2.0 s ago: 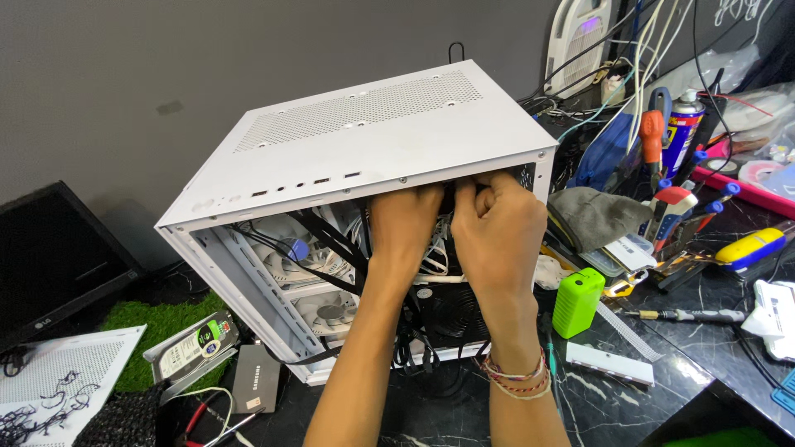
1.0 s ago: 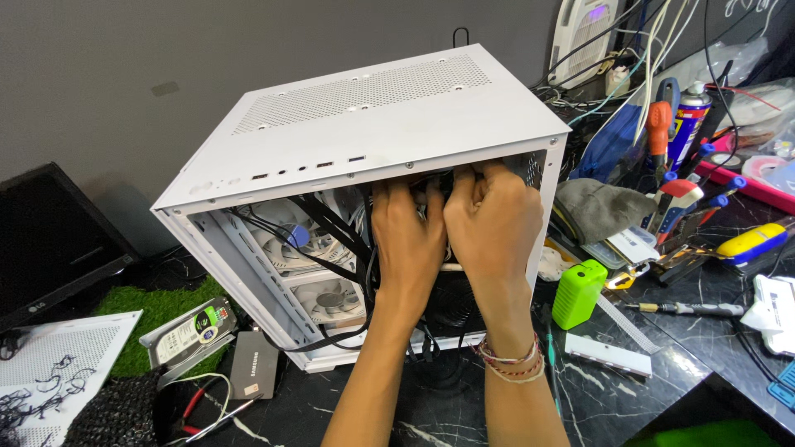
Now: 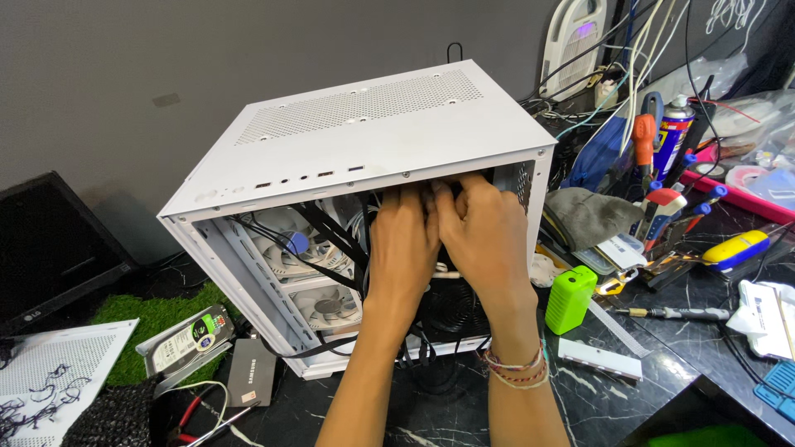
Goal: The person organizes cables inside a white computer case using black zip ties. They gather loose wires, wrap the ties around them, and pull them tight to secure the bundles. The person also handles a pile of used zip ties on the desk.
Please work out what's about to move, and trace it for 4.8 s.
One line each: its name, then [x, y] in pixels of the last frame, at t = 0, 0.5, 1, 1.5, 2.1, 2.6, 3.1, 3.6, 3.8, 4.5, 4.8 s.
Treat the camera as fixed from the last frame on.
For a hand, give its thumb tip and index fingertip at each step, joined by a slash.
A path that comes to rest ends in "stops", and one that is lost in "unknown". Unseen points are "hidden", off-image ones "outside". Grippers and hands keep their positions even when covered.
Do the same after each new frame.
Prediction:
bundle of black cables: [434, 201] [429, 200] [433, 200] [438, 203] [436, 204] [446, 222] [450, 223] [467, 244] [476, 246] [470, 217] [463, 212]
left hand: [429, 202]/[420, 201] [430, 209]/[419, 203] [430, 208]/[420, 201] [414, 214]/[407, 190] [419, 212]/[414, 197] [427, 227]/[430, 213] [436, 227]/[446, 210] [465, 233]/[465, 215] [484, 240]/[470, 230] [457, 225]/[455, 224] [461, 225]/[453, 218]
right hand: [443, 192]/[444, 199] [438, 190]/[449, 210] [441, 187]/[441, 202] [464, 206]/[453, 201] [459, 212]/[450, 193] [461, 232]/[474, 224] [462, 241]/[456, 236] [471, 264]/[460, 262] [477, 268]/[464, 260] [495, 196]/[524, 172] [491, 189]/[483, 180]

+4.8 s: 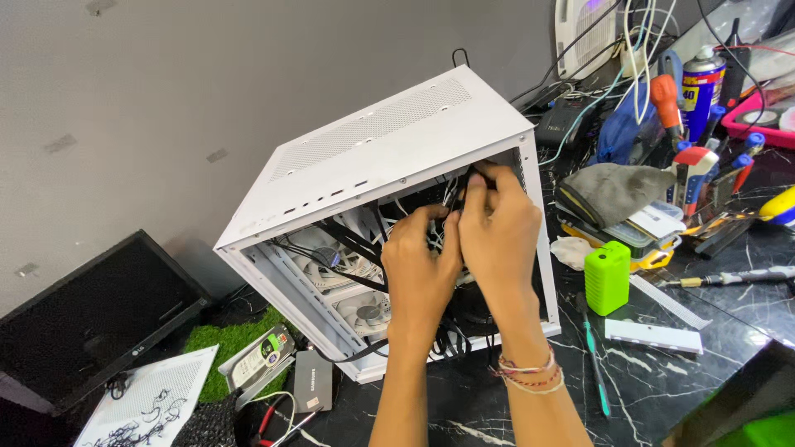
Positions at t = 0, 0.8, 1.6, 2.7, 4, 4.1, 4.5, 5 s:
bundle of black cables: [455, 205] [453, 202] [456, 194] [466, 192] [454, 195] [455, 195] [451, 193] [448, 193]
left hand: [454, 217]/[448, 212] [453, 218]/[449, 215] [433, 196]/[423, 213] [436, 183]/[427, 199] [436, 196]/[436, 201] [435, 197]/[439, 201] [433, 191]/[431, 183] [427, 187]/[423, 177]
right hand: [476, 180]/[470, 173] [466, 199]/[472, 177] [454, 201]/[472, 171] [465, 199]/[484, 172] [463, 174]/[462, 172] [465, 179]/[464, 170] [467, 181]/[493, 165] [458, 190]/[449, 204]

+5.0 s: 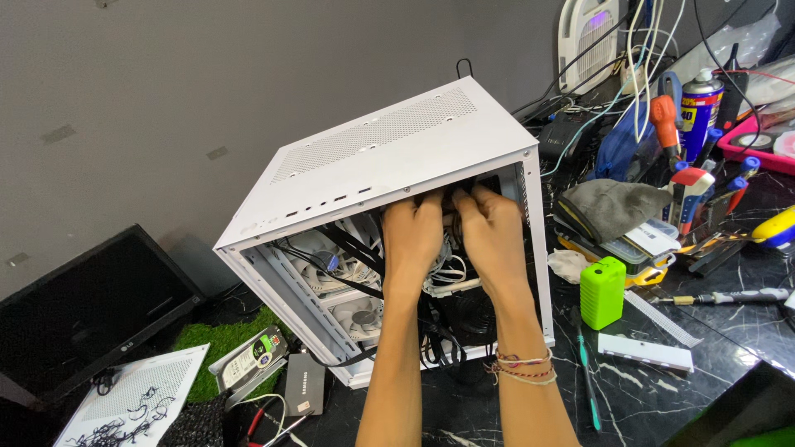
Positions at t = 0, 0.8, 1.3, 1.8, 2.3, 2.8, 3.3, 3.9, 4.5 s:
left hand: [429, 196]/[426, 185] [437, 190]/[431, 186] [440, 192]/[433, 195] [455, 178]/[443, 193] [461, 207]/[449, 211] [453, 199]/[443, 202] [449, 201]/[443, 211] [434, 213]/[434, 202] [431, 212]/[432, 193]
right hand: [460, 199]/[451, 213] [439, 204]/[449, 188] [447, 209]/[467, 213] [451, 209]/[462, 214] [461, 216]/[457, 205] [461, 205]/[452, 189] [460, 195]/[450, 193] [463, 200]/[456, 205] [458, 200]/[450, 199]

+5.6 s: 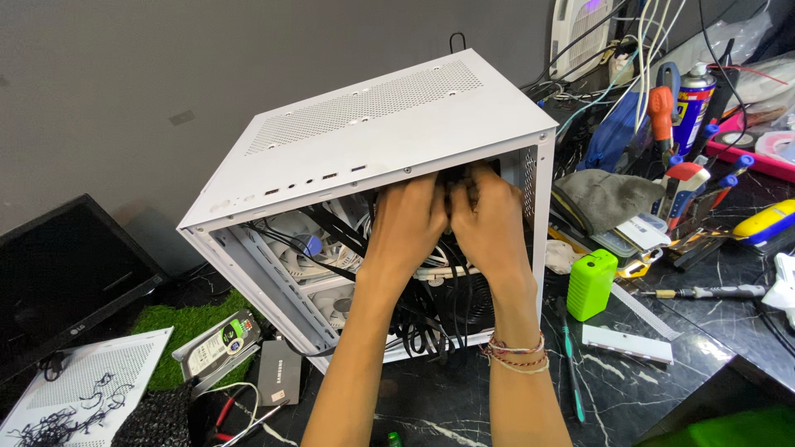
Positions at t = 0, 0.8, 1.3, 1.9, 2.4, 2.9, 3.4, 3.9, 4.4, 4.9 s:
left hand: [434, 193]/[444, 165] [454, 193]/[459, 167] [442, 190]/[445, 171] [438, 192]/[446, 171] [440, 183]/[438, 167] [438, 185]/[441, 175] [436, 187]/[437, 178] [426, 189]/[435, 175] [434, 191]/[440, 173] [440, 197]/[442, 175]
right hand: [465, 182]/[462, 198] [471, 186]/[461, 198] [471, 178]/[464, 191] [472, 171]/[464, 171] [482, 161]/[465, 162] [483, 161]/[474, 159] [454, 179]/[445, 177] [458, 173]/[458, 166] [466, 168]/[468, 163] [467, 170]/[468, 169]

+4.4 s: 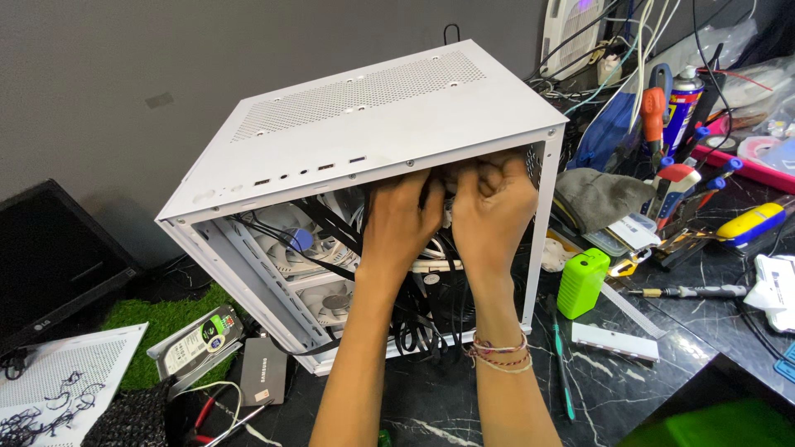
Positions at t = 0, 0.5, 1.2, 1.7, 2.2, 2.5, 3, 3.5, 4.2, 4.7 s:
bundle of black cables: [446, 196] [449, 193] [450, 194] [451, 193] [461, 199] [463, 196] [460, 196] [456, 193] [461, 203] [452, 198]
left hand: [434, 185]/[441, 166] [440, 191]/[443, 169] [445, 183]/[454, 166] [485, 168]/[487, 154] [503, 161]/[498, 149] [506, 162]/[497, 151] [477, 158]/[458, 154] [452, 170]/[456, 160] [438, 179]/[455, 171] [430, 162]/[441, 149]
right hand: [469, 162]/[471, 157] [470, 164]/[472, 163] [490, 159]/[484, 156] [474, 173]/[472, 166] [496, 173]/[475, 169] [490, 154]/[479, 137] [495, 161]/[488, 144] [502, 160]/[493, 153] [501, 177]/[496, 174] [494, 167]/[497, 169]

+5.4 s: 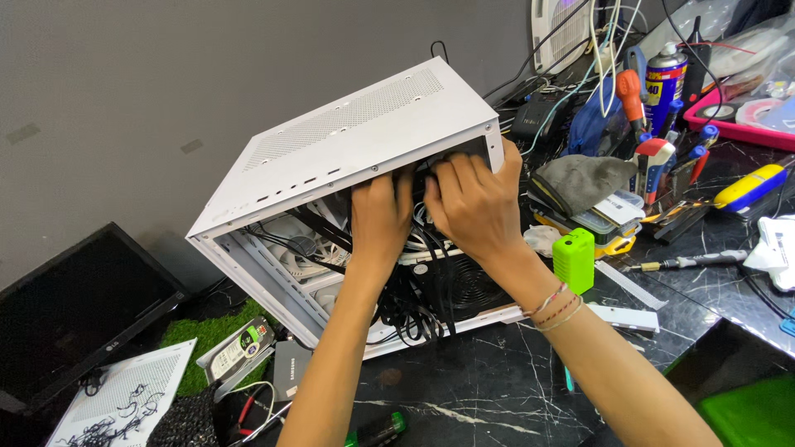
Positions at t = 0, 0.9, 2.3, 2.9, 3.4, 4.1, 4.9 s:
bundle of black cables: [419, 202] [396, 204] [422, 196] [425, 190] [421, 191] stops
left hand: [408, 177]/[403, 171] [297, 294]/[213, 277] [419, 188]/[426, 154] [423, 159]/[425, 142] [416, 186]/[409, 191] [397, 185]/[396, 182] [412, 174]/[406, 164]
right hand: [433, 175]/[441, 173] [495, 222]/[512, 187] [445, 186]/[453, 158] [447, 163]/[441, 162] [447, 168]/[441, 168] [443, 171]/[434, 171] [437, 169]/[431, 166]

